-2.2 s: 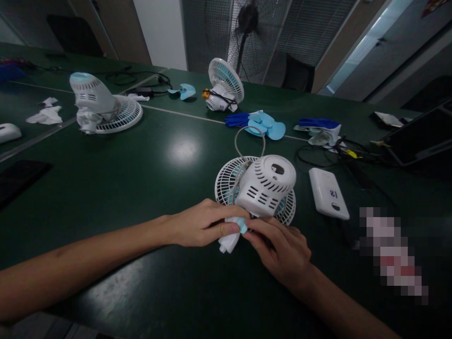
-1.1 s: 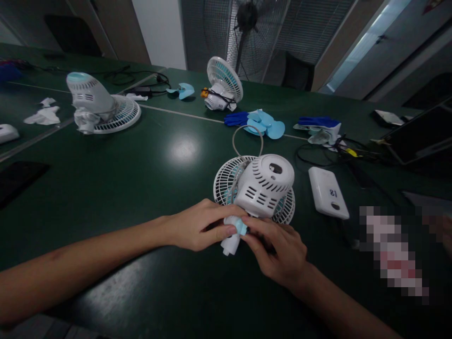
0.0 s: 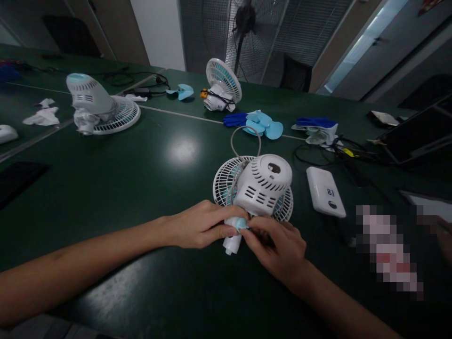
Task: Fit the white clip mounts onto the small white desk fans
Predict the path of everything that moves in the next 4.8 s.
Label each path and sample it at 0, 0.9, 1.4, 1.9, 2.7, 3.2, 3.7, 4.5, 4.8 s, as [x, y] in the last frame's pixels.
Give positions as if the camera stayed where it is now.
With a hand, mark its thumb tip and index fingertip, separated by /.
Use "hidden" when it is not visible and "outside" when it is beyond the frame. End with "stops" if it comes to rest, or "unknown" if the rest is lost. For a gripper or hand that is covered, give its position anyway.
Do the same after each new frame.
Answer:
right hand: [244, 228]/[247, 230] [250, 230]/[248, 229] [250, 234]/[246, 226] [249, 231]/[247, 236] [250, 230]/[250, 238] [248, 232]/[247, 227] [254, 234]/[248, 228] [249, 230]/[249, 238] [255, 233]/[246, 227]

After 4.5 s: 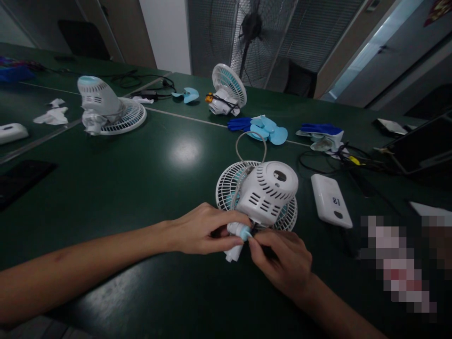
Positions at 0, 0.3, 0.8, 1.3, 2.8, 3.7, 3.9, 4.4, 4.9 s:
left hand: [239, 245]/[249, 230] [240, 242]/[251, 230] [239, 236]/[253, 229] [239, 238]/[251, 230] [240, 237]/[251, 230] [239, 239]/[250, 231] [240, 242]/[250, 230] [239, 234]/[251, 228] [239, 237]/[249, 229]
right hand: [253, 238]/[252, 246] [258, 242]/[250, 235] [255, 239]/[245, 229] [253, 238]/[249, 231] [258, 250]/[247, 248] [250, 237]/[250, 234] [254, 239]/[246, 237] [259, 242]/[246, 237] [250, 237]/[246, 230]

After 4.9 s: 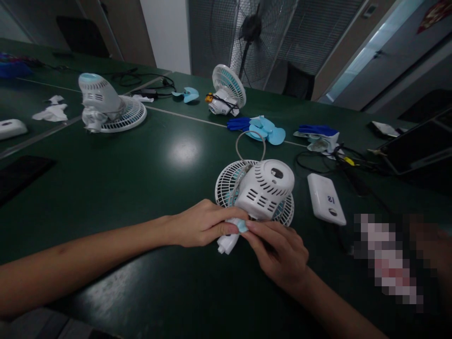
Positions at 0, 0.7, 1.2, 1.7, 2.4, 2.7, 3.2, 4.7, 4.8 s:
right hand: [248, 232]/[244, 225] [251, 238]/[247, 227] [250, 236]/[249, 227] [249, 231]/[247, 220] [251, 241]/[248, 227] [248, 235]/[249, 223] [247, 232]/[243, 220] stops

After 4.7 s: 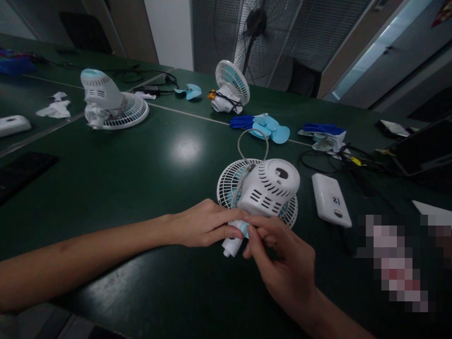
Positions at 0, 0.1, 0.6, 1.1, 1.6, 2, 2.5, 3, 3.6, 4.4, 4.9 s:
right hand: [251, 231]/[244, 222] [251, 232]/[243, 225] [254, 240]/[250, 228] [252, 231]/[250, 222] [251, 233]/[250, 219] [253, 239]/[247, 231] [253, 230]/[245, 220] [255, 239]/[248, 230] [252, 229]/[241, 223] [252, 233]/[244, 227] [252, 234]/[252, 225]

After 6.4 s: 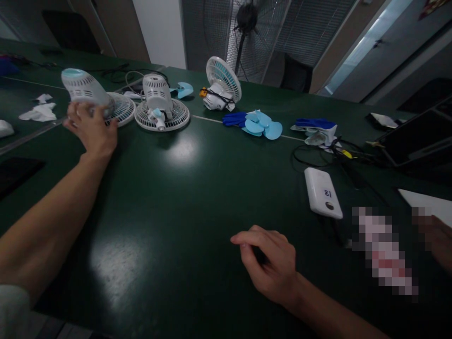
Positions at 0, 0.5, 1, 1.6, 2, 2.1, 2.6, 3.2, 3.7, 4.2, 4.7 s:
white desk fan with blue rear cap: [95, 101] [94, 100] [95, 101] [94, 100] [90, 112] [91, 120] [166, 168] [262, 185] stops
white plastic mount arm: hidden hidden hidden hidden hidden [109, 158] [156, 214] [226, 231] [226, 231] [226, 231] hidden
bolt with white knob head: hidden hidden hidden hidden hidden hidden hidden [165, 138] [168, 136] [168, 138] [244, 251]
left hand: [120, 116]/[107, 104] [99, 113]/[86, 103] [105, 116]/[98, 106] [100, 112]/[75, 104] [106, 130]/[79, 118] [108, 141]/[80, 125] [154, 198]/[140, 188] [227, 195]/[233, 175] [167, 142]/[170, 134] [173, 141]/[171, 137] [236, 258]/[257, 247]
right hand: [246, 242]/[233, 243] [245, 242]/[233, 244] [244, 243]/[231, 244] [241, 244]/[230, 245] [240, 243]/[229, 245] [240, 243]/[229, 245] [239, 238]/[227, 236] [265, 227]/[257, 220] [265, 228]/[257, 222] [263, 229]/[253, 225] [242, 261]/[248, 246]

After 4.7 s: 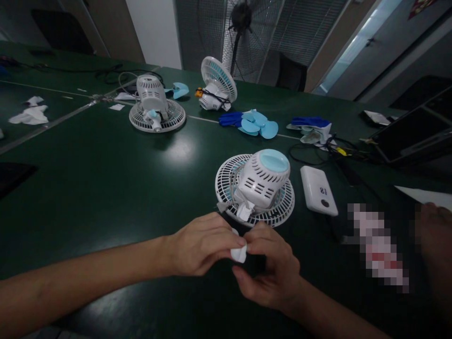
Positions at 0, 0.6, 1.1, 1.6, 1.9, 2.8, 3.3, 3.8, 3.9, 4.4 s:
white plastic mount arm: hidden hidden [231, 231] [217, 231] [220, 224] [225, 230] [225, 217] [223, 210] [225, 210] [229, 220]
bolt with white knob head: [239, 252] [239, 238] [281, 221] [268, 218] [258, 222] [256, 226] [253, 223] [246, 215] stops
left hand: [233, 259]/[253, 247] [230, 240]/[243, 229] [227, 248]/[236, 239] [219, 235]/[228, 219] [222, 232]/[221, 226] [235, 254]/[223, 233] [227, 229]/[226, 220] [229, 227]/[228, 194] [229, 229]/[230, 194] [221, 223]/[234, 200]
right hand: [239, 261]/[244, 246] [239, 243]/[239, 227] [280, 223]/[277, 214] [260, 221]/[267, 211] [253, 227]/[257, 216] [254, 231]/[254, 220] [253, 229]/[252, 217] [249, 223]/[247, 221] [250, 222]/[247, 221] [246, 222]/[248, 217]

